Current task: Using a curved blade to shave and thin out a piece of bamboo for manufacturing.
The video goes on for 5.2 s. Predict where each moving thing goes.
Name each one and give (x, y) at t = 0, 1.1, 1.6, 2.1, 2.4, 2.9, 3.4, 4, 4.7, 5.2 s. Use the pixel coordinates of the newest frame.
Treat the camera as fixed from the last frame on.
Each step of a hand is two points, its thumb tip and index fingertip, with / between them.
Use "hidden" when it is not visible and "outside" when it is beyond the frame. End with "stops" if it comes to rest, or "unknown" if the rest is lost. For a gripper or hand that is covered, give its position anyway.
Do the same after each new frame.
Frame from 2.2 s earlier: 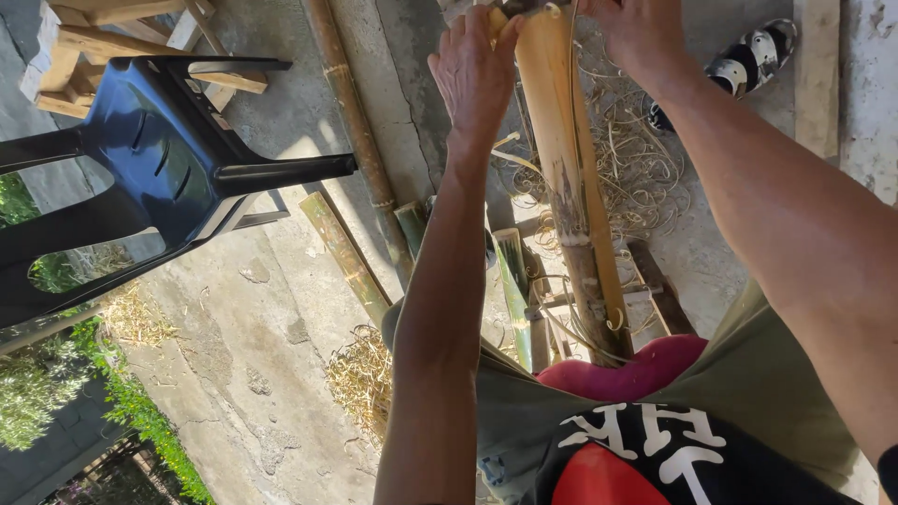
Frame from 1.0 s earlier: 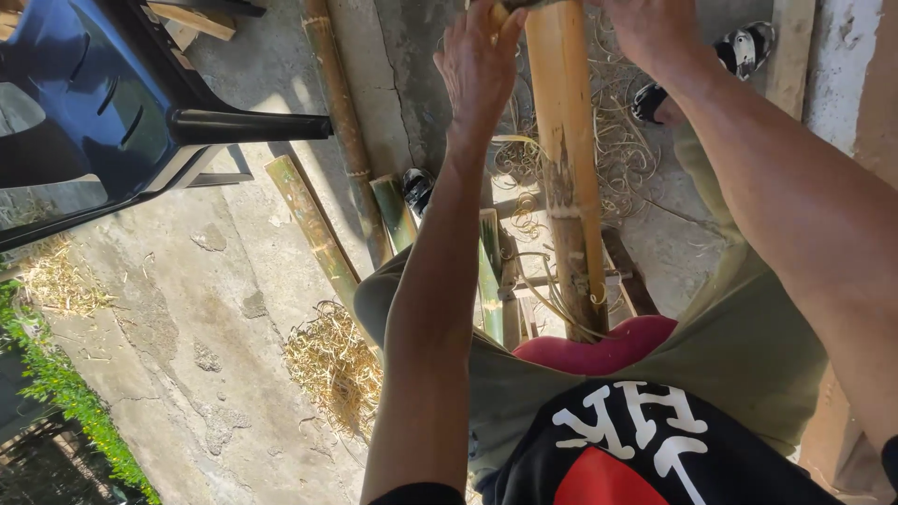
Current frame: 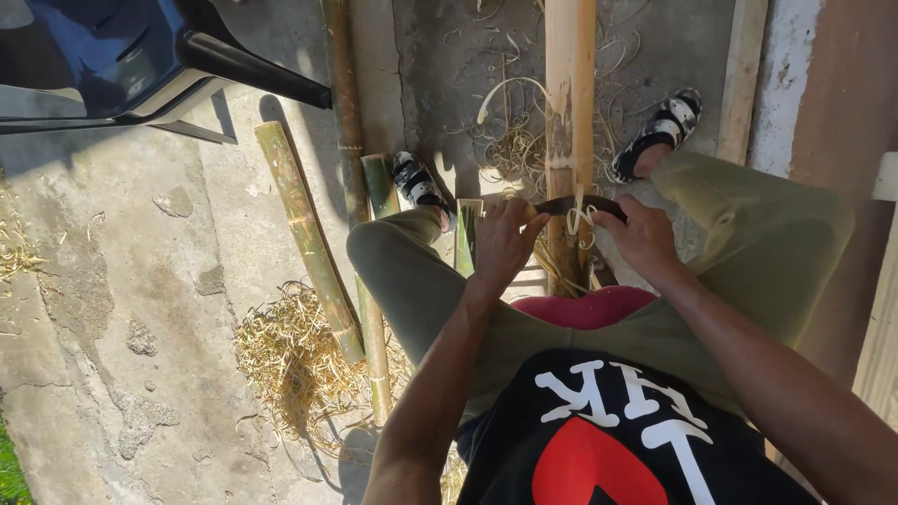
curved sickle blade with wooden handle: (564, 205) (571, 185) (576, 64) (573, 130) (566, 225) (575, 143) (567, 180) (561, 232) (558, 192) (562, 106)
left hand: (547, 211)/(527, 210) (551, 195)/(531, 191) (553, 89)/(532, 88) (549, 153)/(528, 145) (550, 236)/(533, 236) (553, 162)/(533, 153) (545, 199)/(528, 198) (542, 242)/(526, 234) (541, 207)/(524, 204) (543, 123)/(526, 126)
right hand: (596, 211)/(615, 213) (593, 195)/(621, 199) (601, 80)/(619, 75) (592, 139)/(618, 139) (591, 241)/(617, 248) (590, 154)/(616, 156) (590, 192)/(612, 196) (591, 241)/(611, 245) (584, 199)/(609, 199) (590, 114)/(612, 113)

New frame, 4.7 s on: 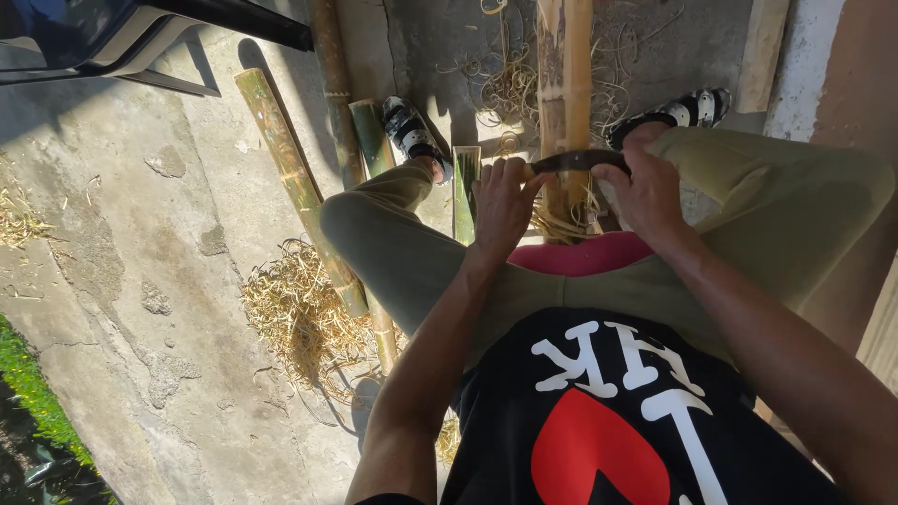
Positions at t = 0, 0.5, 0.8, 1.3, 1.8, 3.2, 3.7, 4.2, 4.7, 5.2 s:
curved sickle blade with wooden handle: (564, 161) (570, 64) (572, 105) (574, 119) (567, 141) (394, 66) (413, 54) outside outside (566, 91)
thick pale shaved bamboo pole: (564, 73) (564, 73) (564, 73) (564, 73) (564, 73) (573, 43) outside (567, 33) stops
left hand: (546, 178)/(527, 175) (549, 84)/(530, 88) (553, 122)/(530, 125) (551, 134)/(530, 131) (544, 161)/(525, 160) (396, 134)/(413, 158) (404, 119)/(418, 144) outside (543, 15)/(524, 22) (540, 114)/(518, 117)
right hand: (592, 169)/(620, 168) (601, 73)/(625, 71) (599, 113)/(627, 118) (600, 134)/(627, 138) (592, 154)/(618, 155) (534, 132)/(581, 110) (541, 133)/(558, 95) outside (600, 1)/(632, 6) (591, 105)/(624, 110)

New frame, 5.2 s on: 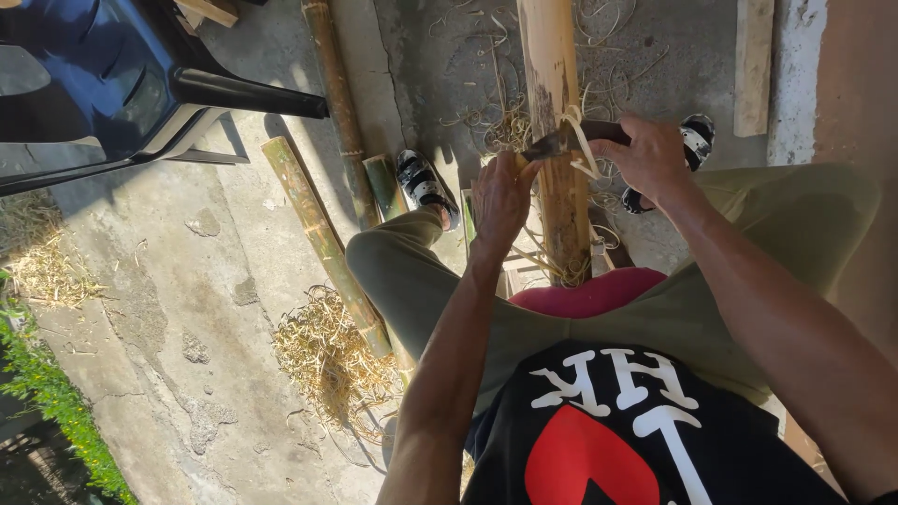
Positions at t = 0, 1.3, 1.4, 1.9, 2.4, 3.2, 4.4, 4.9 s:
curved sickle blade with wooden handle: (561, 140) (557, 131) (561, 167) (548, 40) (563, 88) (554, 111) (569, 136) (554, 85)
left hand: (539, 164)/(520, 168) (539, 154)/(518, 157) (542, 188)/(523, 190) (523, 69)/(505, 65) (542, 111)/(518, 104) (536, 135)/(516, 125) (550, 159)/(528, 153) (531, 110)/(510, 105)
right hand: (587, 150)/(619, 150) (578, 141)/(611, 142) (582, 174)/(612, 173) (571, 46)/(595, 40) (584, 98)/(608, 96) (581, 115)/(595, 111) (586, 146)/(613, 146) (576, 93)/(595, 93)

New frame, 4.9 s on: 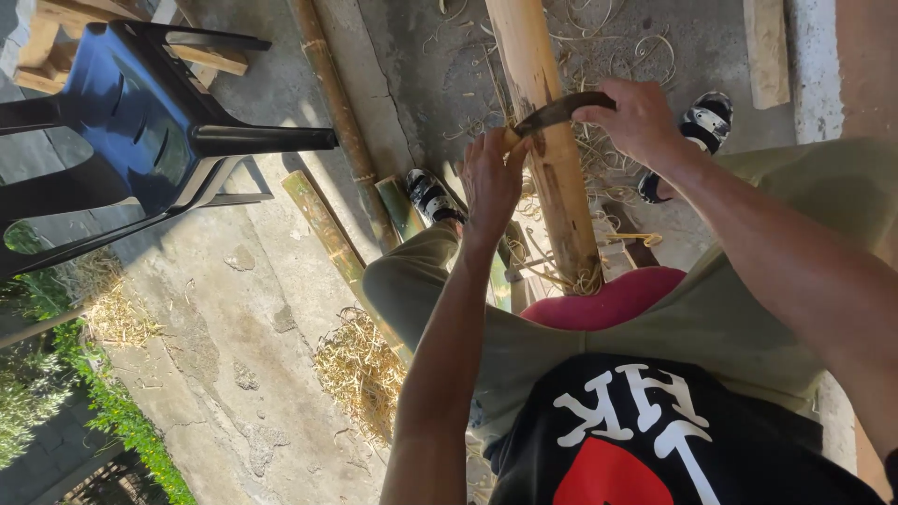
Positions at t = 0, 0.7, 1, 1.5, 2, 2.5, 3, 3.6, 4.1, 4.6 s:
curved sickle blade with wooden handle: (551, 112) (570, 138) (587, 229) (554, 108) (552, 107) (572, 186) (549, 66) (572, 150) (602, 230) (539, 55)
left hand: (530, 142)/(509, 138) (552, 158)/(527, 153) (568, 244)/(547, 245) (537, 135)/(521, 142) (536, 132)/(515, 129) (559, 211)/(538, 209) (530, 85)/(513, 83) (554, 168)/(536, 167) (580, 245)/(561, 234) (522, 77)/(505, 76)
right hand: (574, 116)/(596, 112) (593, 145)/(615, 138) (616, 223)/(628, 212) (581, 112)/(603, 107) (576, 112)/(610, 102) (601, 198)/(630, 194) (579, 72)/(607, 60) (600, 157)/(639, 152) (636, 240)/(666, 239) (570, 55)/(599, 39)

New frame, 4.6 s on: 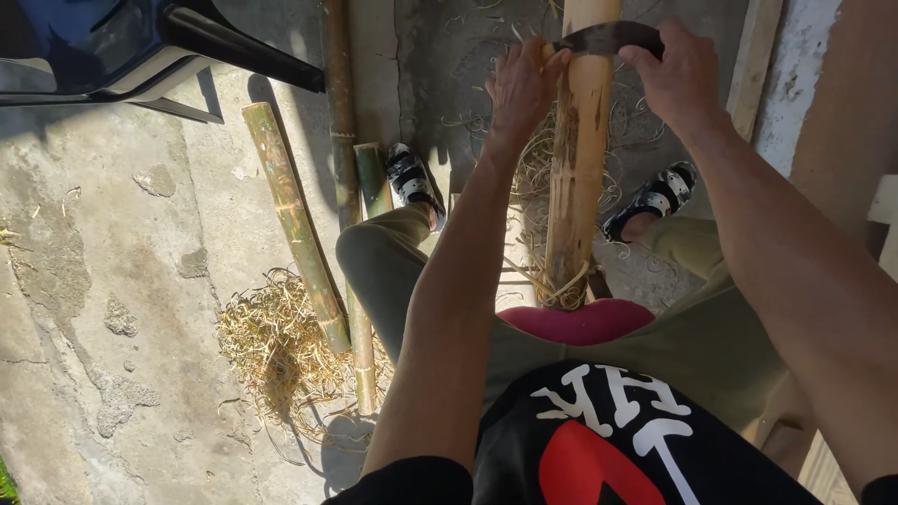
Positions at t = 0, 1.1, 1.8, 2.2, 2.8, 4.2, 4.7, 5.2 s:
curved sickle blade with wooden handle: (591, 39) (586, 137) (586, 144) (586, 162) (590, 120) (580, 246) (589, 92) (571, 247)
left hand: (569, 55)/(547, 49) (563, 150)/(541, 152) (563, 164)/(542, 161) (563, 181)/(540, 176) (568, 137)/(545, 126) (566, 260)/(545, 254) (566, 109)/(545, 111) (543, 266)/(525, 265)
right hand: (621, 51)/(650, 46) (612, 150)/(635, 150) (613, 159)/(630, 159) (607, 178)/(631, 177) (609, 133)/(633, 131) (603, 261)/(627, 261) (623, 99)/(640, 102) (617, 260)/(629, 269)

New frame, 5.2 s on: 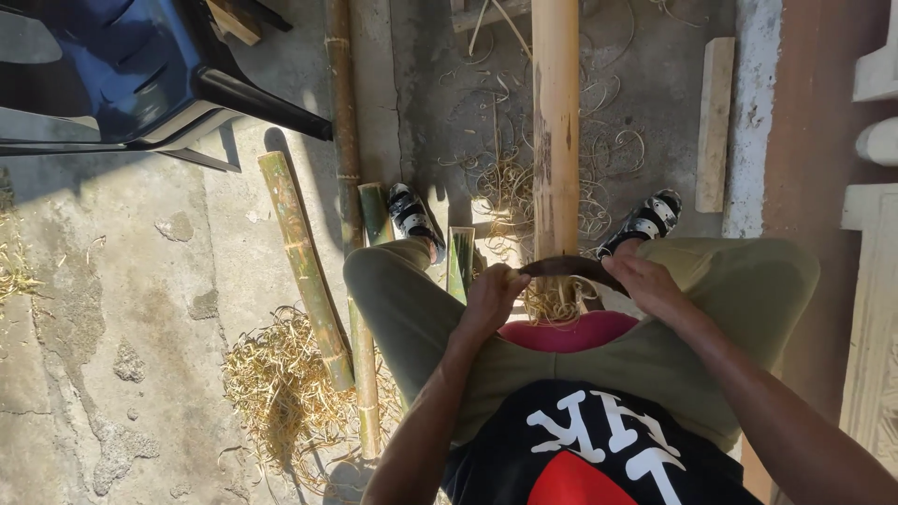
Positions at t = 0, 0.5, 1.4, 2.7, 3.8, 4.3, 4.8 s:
curved sickle blade with wooden handle: (556, 265) (498, 215) (491, 220) (558, 147) (560, 229) (563, 71) (566, 154)
thick pale shaved bamboo pole: (556, 140) (568, 125) (558, 118) (556, 138) stops
left hand: (529, 282)/(514, 282) (533, 247)/(530, 266) (509, 208)/(500, 231) (543, 160)/(522, 165) (547, 234)/(530, 227) (546, 87)/(526, 84) (553, 169)/(531, 161)
right hand: (599, 277)/(613, 286) (535, 196)/(574, 183) (568, 149)/(574, 146) (580, 151)/(601, 157) (591, 235)/(609, 243) (574, 87)/(595, 91) (584, 165)/(606, 169)

